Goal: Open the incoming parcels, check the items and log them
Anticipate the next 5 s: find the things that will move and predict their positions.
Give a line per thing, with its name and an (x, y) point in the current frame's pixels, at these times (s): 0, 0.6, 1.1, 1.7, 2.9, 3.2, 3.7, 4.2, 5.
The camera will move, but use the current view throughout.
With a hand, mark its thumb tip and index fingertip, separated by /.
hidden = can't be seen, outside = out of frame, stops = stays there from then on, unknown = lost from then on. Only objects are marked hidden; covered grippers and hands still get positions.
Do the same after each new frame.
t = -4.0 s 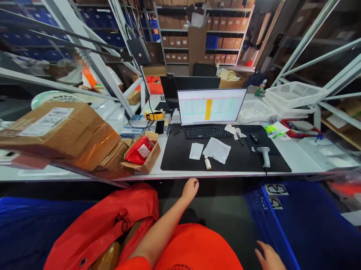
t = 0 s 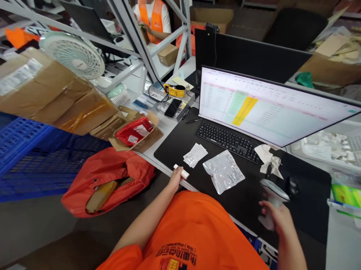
small white bottle: (182, 173) (172, 170) (177, 171) (183, 168) (198, 164) stops
grey barcode scanner: hidden (195, 160) (198, 181) (204, 181) (302, 210) (309, 221) stops
black computer mouse: (292, 187) (292, 187) (292, 187) (292, 187) (292, 187) (290, 182) (292, 184) (293, 183) (299, 182)
left hand: (183, 166)/(182, 169) (171, 166)/(170, 167) (180, 165)/(178, 167) (188, 163)/(184, 163) (198, 162)/(195, 154) (198, 164)/(195, 156) (199, 161)/(194, 156) (200, 162)/(196, 157) (200, 163)/(198, 158)

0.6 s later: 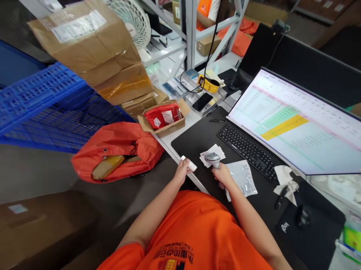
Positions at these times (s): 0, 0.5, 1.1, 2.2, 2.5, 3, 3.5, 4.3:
small white bottle: (190, 164) (198, 168) (203, 166) (213, 165) stops
grey barcode scanner: (214, 161) (219, 184) (223, 186) (314, 243) (320, 257) stops
black computer mouse: (303, 217) (303, 217) (303, 217) (303, 217) (302, 210) (304, 213) (305, 213) (318, 216)
left hand: (190, 159)/(188, 160) (204, 163)/(199, 163) (210, 163)/(205, 161) (214, 163)/(214, 155) (213, 165)/(212, 156) (216, 163)/(212, 156) (218, 164)/(214, 158) (217, 165)/(215, 159)
right hand: (214, 172)/(212, 170) (218, 194)/(211, 184) (225, 196)/(222, 189) (304, 230)/(323, 237) (300, 208)/(311, 207) (302, 210)/(308, 210) (301, 210)/(306, 209) (271, 181)/(271, 176)

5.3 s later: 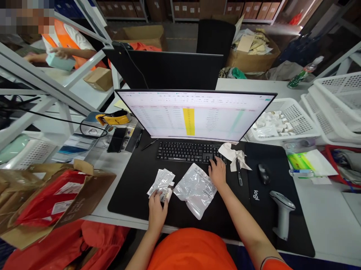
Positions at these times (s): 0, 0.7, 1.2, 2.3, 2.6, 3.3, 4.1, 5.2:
left hand: (165, 198)/(163, 191) (165, 198)/(164, 191) (165, 198)/(164, 191) (167, 199)/(165, 192) (165, 198)/(163, 192) (167, 199)/(166, 192) (167, 198)/(164, 192) (167, 205)/(167, 196)
right hand: (211, 166)/(210, 160) (210, 166)/(210, 160) (199, 153)/(200, 147) (204, 160)/(204, 155) (200, 154)/(201, 149) (210, 168)/(208, 161) (216, 163)/(217, 157) (256, 174)/(261, 168)

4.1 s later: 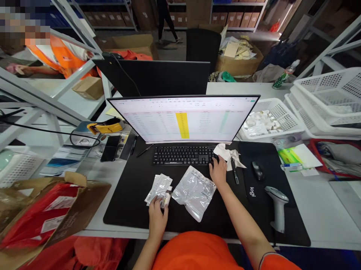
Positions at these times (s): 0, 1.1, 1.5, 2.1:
left hand: (165, 204)/(163, 197) (166, 211)/(166, 202) stops
right hand: (211, 164)/(213, 158) (251, 171)/(254, 165) stops

